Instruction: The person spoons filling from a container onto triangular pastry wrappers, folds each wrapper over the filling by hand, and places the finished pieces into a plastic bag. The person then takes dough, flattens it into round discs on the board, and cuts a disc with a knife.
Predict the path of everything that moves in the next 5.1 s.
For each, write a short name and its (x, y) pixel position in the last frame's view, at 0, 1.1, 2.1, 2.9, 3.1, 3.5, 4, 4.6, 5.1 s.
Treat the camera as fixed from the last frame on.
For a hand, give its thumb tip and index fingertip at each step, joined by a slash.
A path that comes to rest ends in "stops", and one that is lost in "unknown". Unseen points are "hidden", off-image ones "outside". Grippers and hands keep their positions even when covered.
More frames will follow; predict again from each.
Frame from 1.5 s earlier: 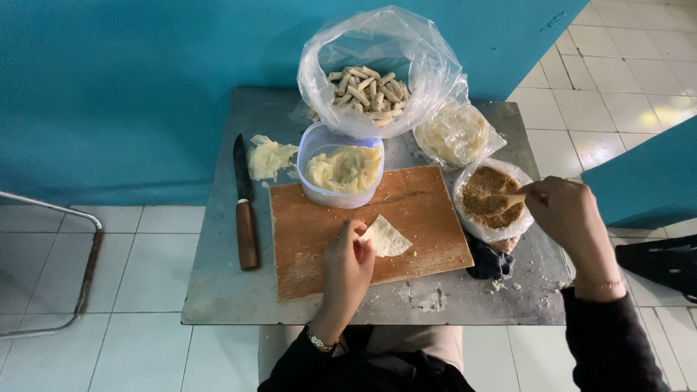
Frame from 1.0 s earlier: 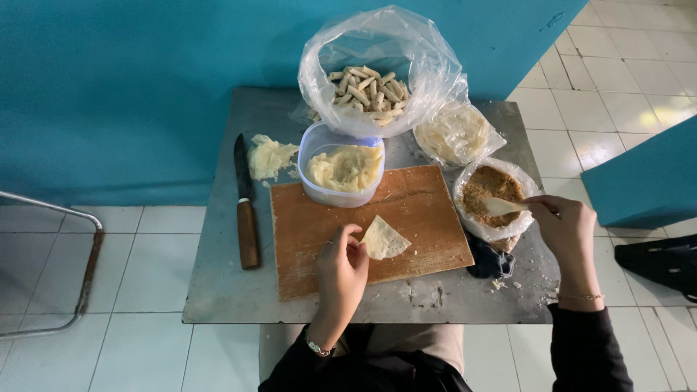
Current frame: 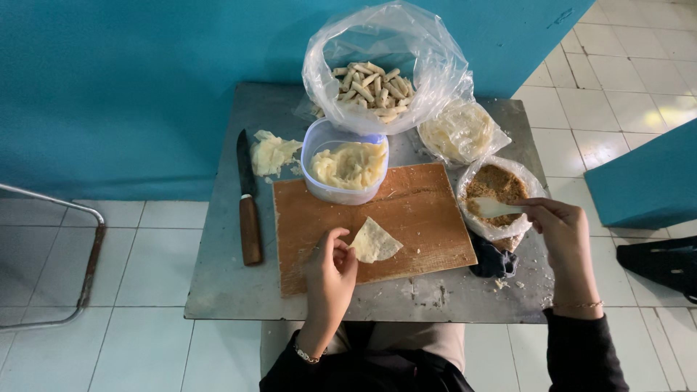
small cream plastic spoon: (500, 208) (383, 248) (518, 195) (507, 195) stops
left hand: (352, 249)/(346, 233) (349, 255)/(341, 235) (364, 260)/(365, 241) (376, 268)/(371, 249) (366, 274)/(368, 251) (351, 275)/(370, 252) (360, 274)/(373, 256) stops
right hand: (528, 208)/(517, 201) (418, 261)/(399, 246) (551, 219)/(543, 209) (399, 263)/(406, 256) (393, 257)/(396, 247) (381, 252)/(376, 237) (392, 257)/(408, 220) (379, 256)/(380, 218) (382, 278)/(384, 221)

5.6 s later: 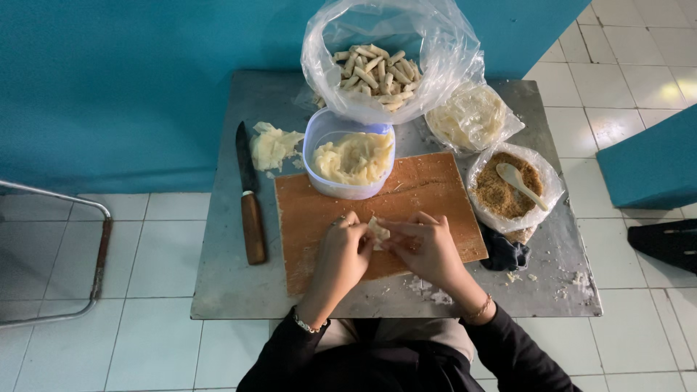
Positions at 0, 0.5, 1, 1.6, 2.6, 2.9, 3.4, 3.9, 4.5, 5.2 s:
triangular pastry wrapper: (378, 234) (374, 227) (375, 223) (375, 222) (373, 223) (371, 220) (369, 218) (367, 214) (368, 206) (367, 217)
left hand: (371, 240)/(367, 238) (356, 251)/(368, 229) (361, 245)/(370, 221) (366, 229)/(366, 230) (364, 236)/(364, 229) (369, 233)/(365, 226) (355, 235)/(363, 224) (350, 230)/(360, 210) (352, 227)/(361, 199) (373, 225)/(367, 210)
right hand: (385, 249)/(380, 224) (388, 244)/(382, 239) (387, 244)/(380, 233) (382, 242)/(382, 235) (383, 241)/(376, 226) (383, 237)/(375, 221) (379, 231)/(373, 222) (387, 230)/(367, 211) (379, 211)/(368, 195) (379, 215)/(370, 195)

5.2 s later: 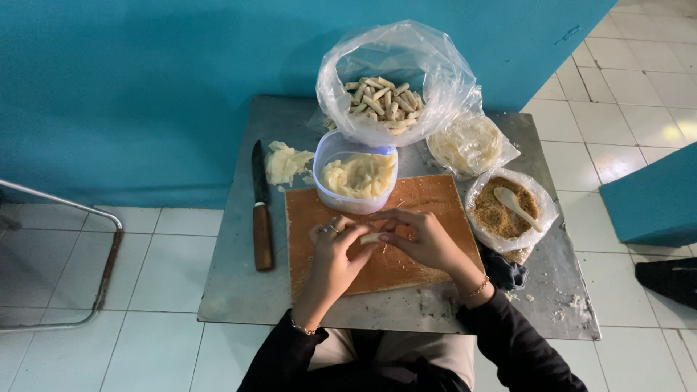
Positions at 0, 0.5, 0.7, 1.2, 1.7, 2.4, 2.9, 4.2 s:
left hand: (375, 245)/(371, 230) (377, 252)/(373, 237) (373, 253)/(371, 240) (373, 256)/(368, 244) (376, 252)/(368, 239) (371, 242)/(361, 233) (369, 242)/(362, 231) (361, 246)/(362, 232)
right hand: (382, 236)/(374, 216) (384, 242)/(381, 221) (385, 245)/(381, 226) (383, 247)/(378, 224) (401, 228)/(394, 222) (369, 196)/(359, 183) (410, 227)/(406, 205) (396, 257)/(402, 230)

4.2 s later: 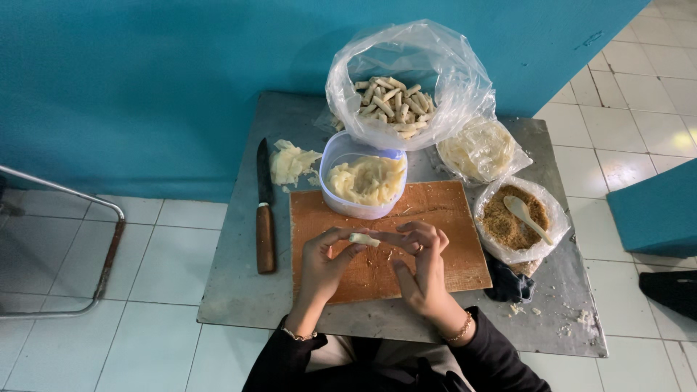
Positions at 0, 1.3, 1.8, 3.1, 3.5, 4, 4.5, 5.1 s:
left hand: (364, 247)/(365, 233) (361, 245)/(364, 229) (361, 244)/(361, 231) (367, 249)/(364, 241) (360, 227)/(359, 219) (362, 229)/(363, 224) (364, 232)/(365, 231) (363, 232)/(366, 231)
right hand: (399, 260)/(407, 234) (395, 258)/(402, 233) (396, 257)/(400, 238) (373, 252)/(378, 237) (423, 160)/(430, 145) (497, 154)/(501, 140) (461, 169)/(475, 136) (502, 128)/(506, 122)

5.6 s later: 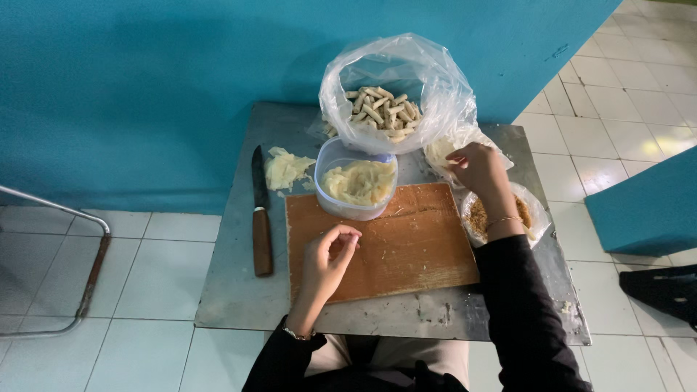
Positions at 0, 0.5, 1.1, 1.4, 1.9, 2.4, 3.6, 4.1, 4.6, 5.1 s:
thick stack of round pastry wrappers: hidden hidden (479, 129) (500, 106) (412, 227) (344, 278) (367, 287) (361, 282) (369, 293) (362, 293)
left hand: (355, 238)/(358, 237) (354, 238)/(357, 236) (356, 239)/(357, 236) (360, 233)/(361, 230) (355, 261)/(368, 220) (320, 255)/(347, 219) (349, 282)/(376, 261) (363, 284)/(380, 269) (364, 322)/(349, 256) (367, 327)/(349, 259)
right hand: (448, 165)/(447, 152) (440, 157)/(446, 151) (495, 109)/(502, 111) (525, 93)/(529, 97) (443, 229)/(441, 229) (408, 319)/(384, 301) (385, 319)/(357, 284) (366, 337)/(361, 287) (381, 335)/(383, 303) (388, 322)/(380, 313)

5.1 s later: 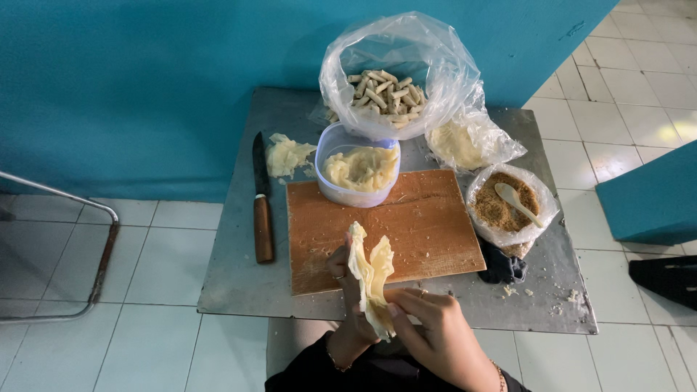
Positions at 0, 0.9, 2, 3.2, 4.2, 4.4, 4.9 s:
plastic tub of pale paste: (357, 164) (357, 164) (357, 164) (357, 164) (333, 149) stops
thick stack of round pastry wrappers: (365, 281) (364, 265) (338, 269) (273, 238) (286, 219) (294, 237) (288, 233)
thin creased stack of round wrappers: (381, 267) (379, 254) (364, 269) (416, 224) stops
left hand: (370, 314)/(353, 247) (353, 296)/(364, 283) (338, 280)/(349, 265) (248, 252)/(251, 232) (260, 226)/(263, 205) (273, 227)/(258, 202) (324, 233)/(317, 214)
right hand: (391, 309)/(383, 300) (371, 301)/(370, 291) (381, 276)/(384, 278) (416, 236)/(419, 216) (364, 179)/(393, 135) (422, 190)/(453, 150) (435, 214)/(445, 202)

